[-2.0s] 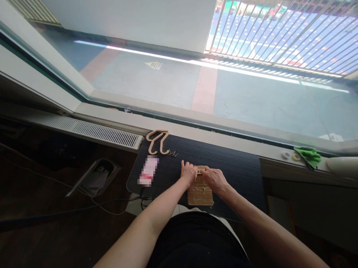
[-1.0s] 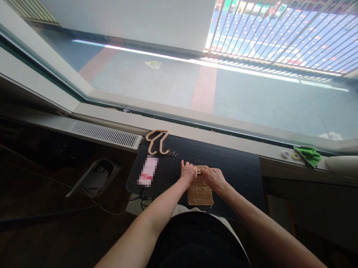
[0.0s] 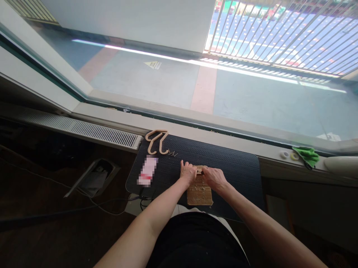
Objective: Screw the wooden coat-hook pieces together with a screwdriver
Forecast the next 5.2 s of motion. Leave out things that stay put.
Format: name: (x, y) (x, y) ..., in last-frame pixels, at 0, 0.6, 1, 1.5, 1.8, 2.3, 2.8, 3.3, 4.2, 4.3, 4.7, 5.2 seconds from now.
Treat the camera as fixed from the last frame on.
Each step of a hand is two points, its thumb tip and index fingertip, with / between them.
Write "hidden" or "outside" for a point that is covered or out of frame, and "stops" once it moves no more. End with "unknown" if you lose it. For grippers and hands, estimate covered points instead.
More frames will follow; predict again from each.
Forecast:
twine-wrapped board: (199, 188) (200, 188) (199, 188) (200, 188) (200, 188) (199, 188) (200, 187) (200, 188) (215, 183) stops
wooden bar with screw holes: (200, 172) (200, 171) (200, 172) (200, 172) (200, 172) (200, 172) (200, 171) (200, 172) (204, 190) (204, 190) (205, 191) (206, 193)
left hand: (196, 172)/(196, 171) (197, 172)/(196, 171) (197, 172)/(196, 171) (197, 172)/(196, 171) (197, 172)/(196, 171) (197, 172)/(196, 171) (197, 172)/(196, 171) (197, 173)/(197, 171) (203, 197)/(202, 195) (204, 196)/(202, 195) (208, 195)/(204, 198) (198, 180)/(203, 174)
right hand: (206, 172)/(205, 174) (205, 173)/(206, 175) (207, 174)/(205, 175) (207, 174)/(206, 176) (206, 174)/(204, 176) (206, 173)/(204, 175) (206, 173)/(205, 175) (207, 174)/(206, 175) (216, 189)/(214, 191) (215, 191)/(214, 193) (211, 191)/(212, 194) (211, 190)/(212, 193)

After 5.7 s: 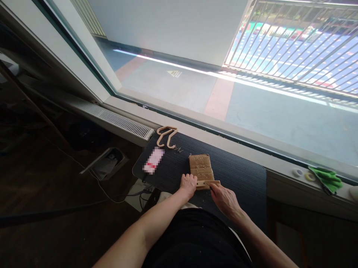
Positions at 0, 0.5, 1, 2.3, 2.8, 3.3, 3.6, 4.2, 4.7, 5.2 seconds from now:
right hand: (213, 190)/(211, 189) (212, 189)/(210, 189) (210, 187)/(210, 190) (214, 190)/(210, 187) (208, 183)/(209, 188) (209, 183)/(208, 187) (208, 183)/(210, 188) (209, 185)/(209, 188) (211, 186)/(209, 188) (212, 185)/(210, 187)

